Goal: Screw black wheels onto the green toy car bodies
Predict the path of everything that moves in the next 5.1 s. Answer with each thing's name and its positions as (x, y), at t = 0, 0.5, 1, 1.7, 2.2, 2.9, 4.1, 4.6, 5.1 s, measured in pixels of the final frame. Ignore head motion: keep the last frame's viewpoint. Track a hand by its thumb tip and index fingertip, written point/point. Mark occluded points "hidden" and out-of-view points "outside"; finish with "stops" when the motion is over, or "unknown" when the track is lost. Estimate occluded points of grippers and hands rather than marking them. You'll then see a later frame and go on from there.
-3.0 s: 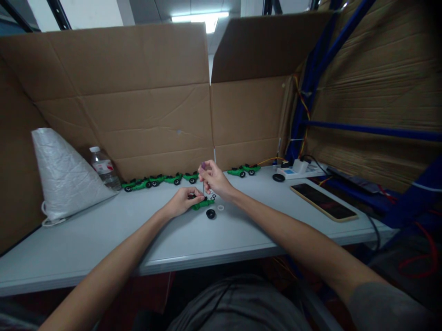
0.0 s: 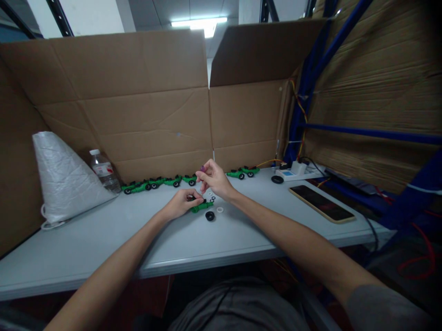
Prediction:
right hand: (197, 173)/(204, 171) (196, 174)/(202, 172) (197, 173)/(202, 172) (197, 173)/(202, 173) (195, 174)/(202, 175) (195, 173)/(202, 174) (196, 173)/(200, 174) stops

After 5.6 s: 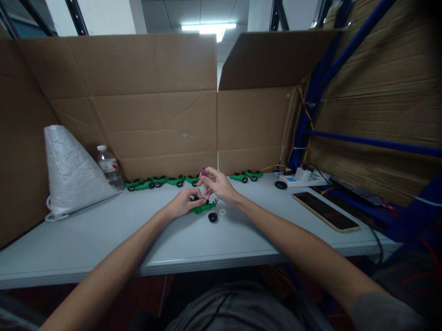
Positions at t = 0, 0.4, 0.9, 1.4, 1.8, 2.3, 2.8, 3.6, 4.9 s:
green toy car body: (204, 208) (203, 207) (203, 207) (201, 207) (202, 207) (202, 205) (200, 204) (198, 201) (181, 181)
left hand: (207, 201)/(203, 205) (207, 201)/(203, 204) (207, 201)/(203, 203) (207, 200)/(202, 203) (207, 200)/(203, 204) (205, 200)/(201, 203) (204, 199)/(201, 203) (201, 206)/(197, 198) (181, 187)/(177, 180)
right hand: (200, 177)/(203, 178) (199, 179)/(206, 179) (198, 180)/(206, 180) (196, 180)/(202, 182) (198, 179)/(196, 184) (198, 178)/(198, 182) (200, 178)/(196, 167) (205, 176)/(205, 175) (199, 183)/(200, 192)

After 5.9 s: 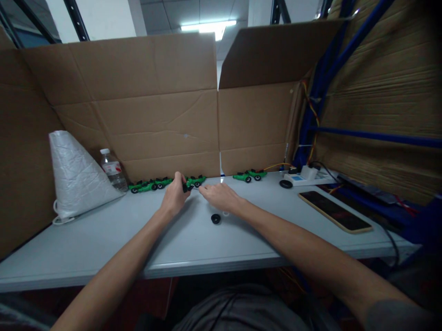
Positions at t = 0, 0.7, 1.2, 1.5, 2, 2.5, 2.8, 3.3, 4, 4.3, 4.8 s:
green toy car body: (186, 184) (186, 184) (188, 178) (188, 183) (188, 181) (187, 181) (189, 188) (199, 195) (201, 193) (198, 198) (200, 202)
purple-handled screwdriver: (199, 188) (199, 187) (201, 186) (201, 187) (200, 187) (219, 174) (221, 182) hidden hidden hidden hidden
left hand: (188, 191)/(186, 183) (188, 190)/(186, 181) (187, 185)/(185, 178) (189, 190)/(188, 182) (188, 188)/(186, 181) (195, 184)/(184, 180) (200, 190)/(193, 188) (206, 199)/(199, 198) (204, 199)/(198, 192) (204, 198)/(200, 197) (193, 188)/(195, 191)
right hand: (207, 194)/(203, 195) (207, 192)/(203, 194) (203, 184)/(200, 191) (208, 192)/(204, 195) (202, 187)/(198, 194) (219, 177)/(217, 178) (225, 187)/(225, 188) (226, 192)/(228, 190) (207, 195)/(205, 189) (208, 195)/(207, 195) (206, 196)/(204, 195)

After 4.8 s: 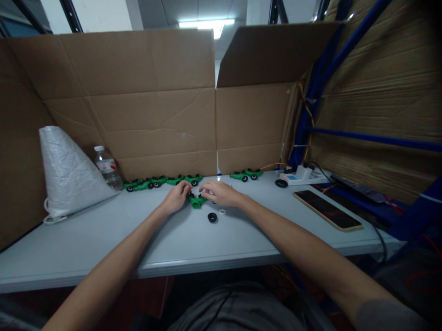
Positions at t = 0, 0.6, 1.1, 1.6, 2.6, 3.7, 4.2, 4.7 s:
green toy car body: (197, 200) (197, 199) (197, 199) (199, 199) (194, 191) (195, 185) (200, 182) (201, 185)
left hand: (190, 186)/(192, 189) (185, 190)/(188, 189) (187, 189)/(189, 189) (196, 188)/(193, 191) (197, 197)/(194, 182) (199, 192)/(194, 175) (200, 190)/(191, 174) (201, 195)/(196, 177)
right hand: (203, 195)/(201, 194) (200, 204)/(204, 192) (201, 205)/(205, 193) (206, 200)/(206, 196) (205, 190)/(204, 190) (207, 179)/(211, 188) (211, 174)/(216, 183) (209, 174)/(213, 184)

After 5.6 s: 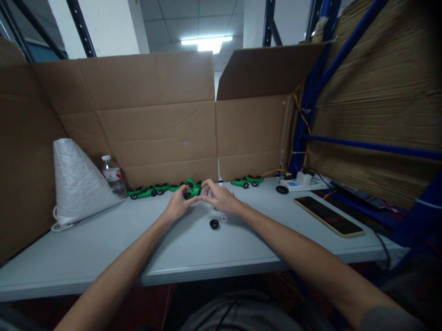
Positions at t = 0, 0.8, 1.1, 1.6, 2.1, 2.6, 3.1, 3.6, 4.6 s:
left hand: (201, 198)/(192, 195) (196, 188)/(199, 202) (196, 187)/(197, 198) (199, 189)/(200, 199) (198, 189)/(199, 199) (198, 189)/(198, 200) (198, 189)/(199, 198) (198, 189)/(198, 199) (187, 184)/(193, 194)
right hand: (200, 197)/(202, 189) (200, 198)/(206, 199) (200, 199)/(203, 192) (201, 203)/(203, 195) (201, 203)/(203, 195) (200, 203)/(204, 199) (200, 203)/(203, 194) (200, 204)/(202, 195) unknown

